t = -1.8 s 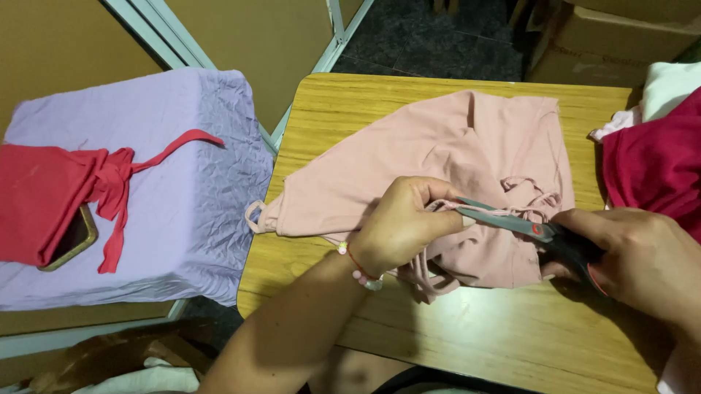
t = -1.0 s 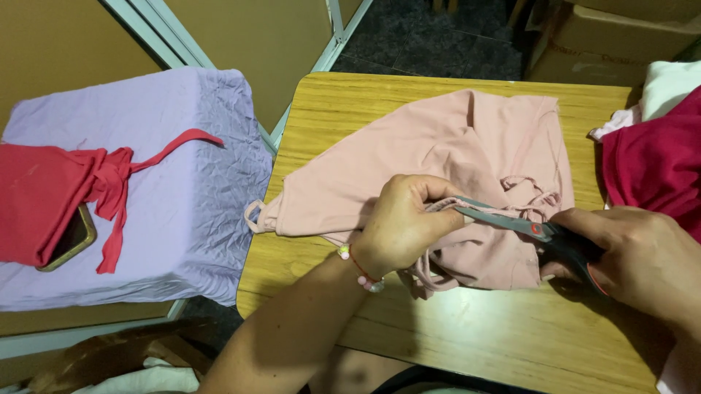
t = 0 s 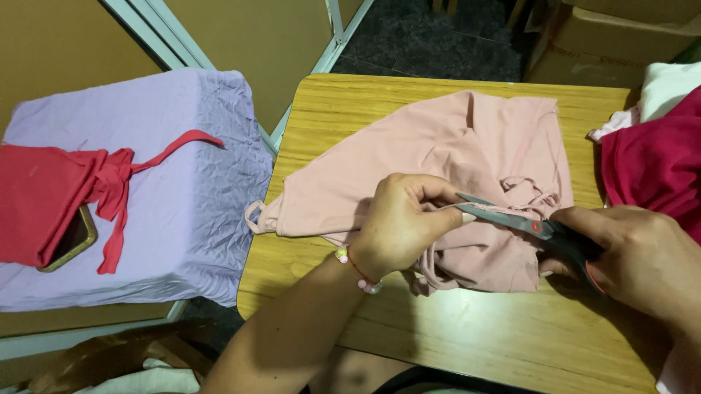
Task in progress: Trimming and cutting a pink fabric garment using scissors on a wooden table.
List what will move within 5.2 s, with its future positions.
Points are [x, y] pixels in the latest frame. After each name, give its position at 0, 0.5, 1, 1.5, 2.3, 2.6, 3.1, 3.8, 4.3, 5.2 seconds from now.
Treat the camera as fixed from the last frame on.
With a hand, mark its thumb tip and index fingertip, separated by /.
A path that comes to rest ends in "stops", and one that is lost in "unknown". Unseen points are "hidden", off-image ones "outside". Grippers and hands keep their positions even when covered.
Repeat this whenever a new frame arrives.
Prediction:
pink camisole top: [438, 159] [437, 162] [439, 163] [444, 160] [454, 185] [421, 180] [460, 175] [510, 214] [465, 195] [452, 197]
black-handled scissors: [539, 228] [525, 232] [519, 235] [600, 185] [613, 160] [625, 153] [633, 146] [676, 146] [648, 163] [635, 162]
thin pink fabric strip: [526, 195] [526, 195] [526, 195] [526, 195] [526, 195] [538, 200] [585, 328] [555, 317] stops
left hand: [470, 213]/[472, 209] [486, 228]/[484, 228] [493, 233]/[484, 229] [483, 216]/[484, 213] [445, 230]/[441, 196] [513, 230]/[519, 196] [530, 279]/[520, 300] [616, 146]/[568, 152] [497, 254]/[517, 241] [513, 254]/[504, 258]
right hand: [542, 272]/[551, 227] [532, 275]/[535, 229] [558, 271]/[530, 220] [551, 237]/[561, 203] [566, 211]/[591, 179] [571, 199]/[599, 175] [579, 187]/[602, 171] [616, 175]/[622, 163] [592, 214]/[606, 186] [585, 207]/[602, 183]

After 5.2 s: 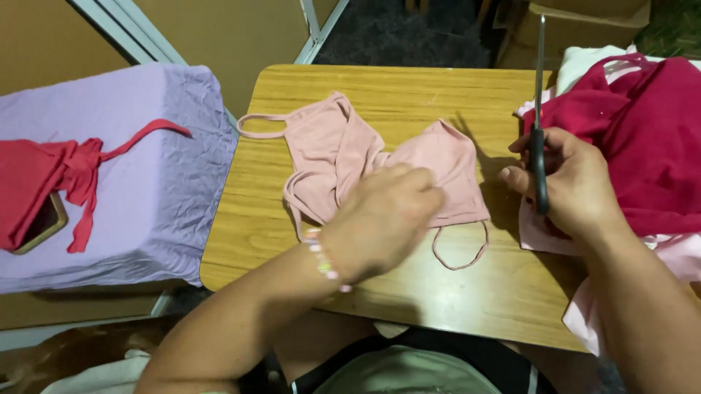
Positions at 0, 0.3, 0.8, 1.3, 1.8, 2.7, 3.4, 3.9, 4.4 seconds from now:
pink camisole top: [378, 164] [377, 171] [369, 169] [381, 155] [368, 162] [364, 163] [347, 151] stops
black-handled scissors: [538, 131] [512, 139] [487, 160] [536, 137] [497, 157] [482, 168] [477, 187] [466, 199] [467, 201]
left hand: [430, 211]/[424, 215] [429, 216]/[441, 217] [452, 198]/[455, 199] [421, 186]/[417, 190] [454, 219]/[451, 204] [444, 209]/[445, 205] [431, 189]/[430, 182] [414, 186]/[433, 178] [417, 190]/[426, 181]
right hand: [501, 174]/[515, 152] [486, 191]/[494, 163] [463, 213]/[471, 182] [489, 191]/[501, 154] [462, 208]/[471, 173] [447, 213]/[458, 182] [469, 247]/[477, 184] [465, 253]/[469, 190] [465, 252]/[475, 200]

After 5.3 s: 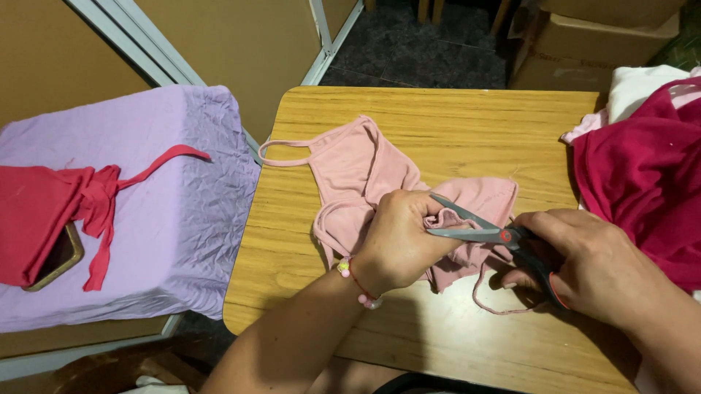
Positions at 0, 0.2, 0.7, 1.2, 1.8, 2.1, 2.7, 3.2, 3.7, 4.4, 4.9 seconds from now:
pink camisole top: [383, 186] [383, 185] [416, 206] [383, 183] [421, 213] [420, 212] [384, 183] [437, 236] [445, 223] [454, 219] [445, 215]
black-handled scissors: [506, 235] [509, 234] [512, 230] [505, 234] [516, 229] [517, 228] [507, 235] [539, 219] [568, 199] [577, 190] [579, 188]
left hand: [476, 232]/[467, 246] [449, 233]/[476, 234] [454, 216]/[456, 213] [451, 234]/[470, 234] [447, 219]/[455, 216] [449, 218]/[452, 217] [465, 231]/[463, 238] [442, 212]/[444, 208] [437, 222]/[437, 226] [437, 225]/[447, 219] [413, 220]/[429, 221]
right hand: [503, 285]/[511, 235] [506, 280]/[509, 244] [510, 278]/[517, 238] [507, 284]/[511, 229] [514, 274]/[526, 236] [515, 271]/[528, 238] [511, 285]/[515, 230] [537, 266]/[546, 219] [550, 248]/[572, 200] [554, 237]/[577, 195] [553, 232]/[579, 193]

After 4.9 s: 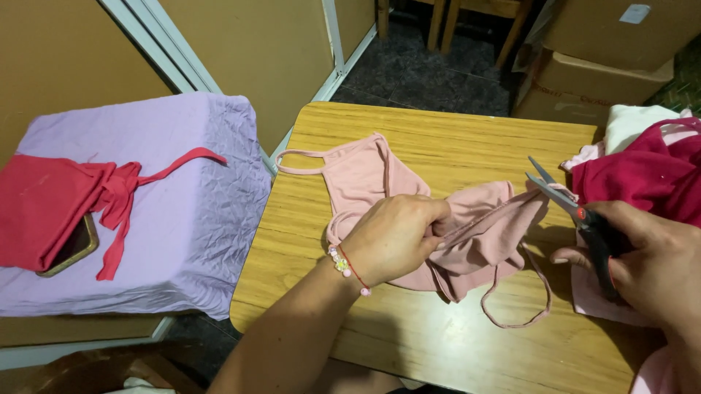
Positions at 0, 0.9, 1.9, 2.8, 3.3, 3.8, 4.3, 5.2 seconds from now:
pink camisole top: [455, 232] [440, 223] [433, 223] [437, 236] [438, 244] [439, 245] [441, 248] [449, 253]
black-handled scissors: [582, 214] [567, 220] [553, 228] [537, 236] [533, 238] [530, 240] [521, 243] [514, 245]
left hand: [424, 235]/[439, 236] [429, 190]/[419, 182] [418, 184]/[432, 185] [438, 205]/[454, 211] [463, 224]/[465, 220] [465, 223]/[466, 221] [466, 227]/[469, 221] [456, 239]/[471, 237]
right hand: [556, 255]/[581, 219] [552, 264]/[570, 221] [545, 267]/[560, 225] [535, 279]/[545, 241] [532, 284]/[540, 243] [529, 284]/[536, 247] [522, 294]/[528, 246] [513, 296]/[524, 257]

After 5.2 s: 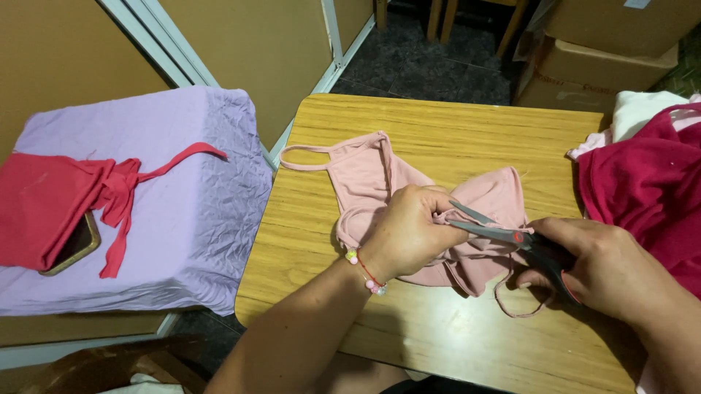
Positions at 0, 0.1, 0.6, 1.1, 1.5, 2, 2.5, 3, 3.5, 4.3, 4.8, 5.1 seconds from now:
pink camisole top: [455, 246] [455, 246] [449, 241] [450, 242] [454, 247] [448, 242] [448, 220] [446, 229] [446, 233] [452, 242] [452, 243] [457, 248]
black-handled scissors: [519, 238] [521, 238] [528, 233] [527, 237] [520, 239] [542, 225] [578, 208] [554, 224] [540, 232] [529, 235] [532, 236] [523, 237]
left hand: [461, 232]/[476, 230] [463, 232]/[480, 231] [457, 217]/[465, 212] [457, 222]/[466, 221] [475, 229]/[467, 237] [476, 219]/[476, 216] [429, 194]/[433, 196] [460, 209]/[448, 204] [466, 198]/[462, 210] [469, 216]/[475, 218] [465, 216]/[475, 214] [461, 227]/[474, 223]
right hand: [518, 288]/[530, 249] [521, 283]/[532, 254] [533, 277]/[537, 247] [529, 280]/[530, 250] [522, 292]/[523, 243] [541, 275]/[543, 230] [558, 257]/[575, 204] [548, 272]/[560, 237] [540, 276]/[541, 238] [531, 292]/[534, 241] [532, 287]/[538, 248] [526, 293]/[527, 245]

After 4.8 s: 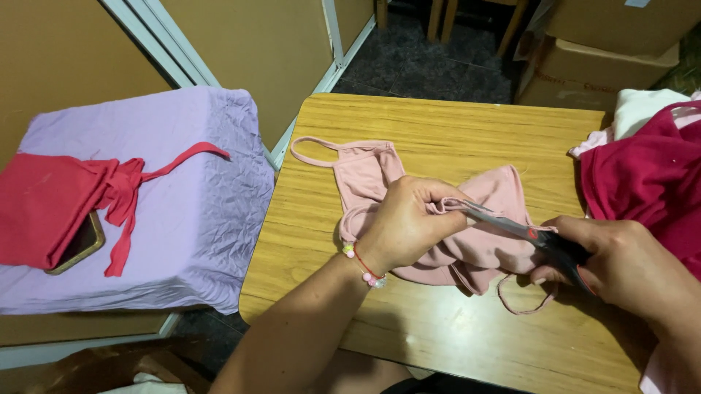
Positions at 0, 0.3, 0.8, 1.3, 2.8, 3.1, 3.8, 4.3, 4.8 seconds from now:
pink camisole top: [455, 241] [459, 246] [454, 240] [455, 240] [448, 224] [448, 212] [449, 225] [450, 236] [452, 239]
black-handled scissors: [533, 234] [525, 235] [531, 232] [530, 233] [569, 215] [586, 210] [549, 223] [541, 228] [533, 230]
left hand: [467, 215]/[477, 213] [463, 226]/[476, 221] [461, 217]/[469, 216] [465, 219]/[474, 211] [456, 197]/[459, 196] [429, 166]/[434, 163] [443, 186]/[458, 187] [472, 211]/[465, 208] [465, 216]/[473, 207]
right hand: [534, 285]/[540, 246] [528, 291]/[529, 244] [535, 286]/[535, 240] [533, 281]/[530, 240] [550, 268]/[569, 220] [559, 264]/[573, 215] [550, 271]/[557, 228] [544, 273]/[546, 231] [537, 285]/[536, 234]

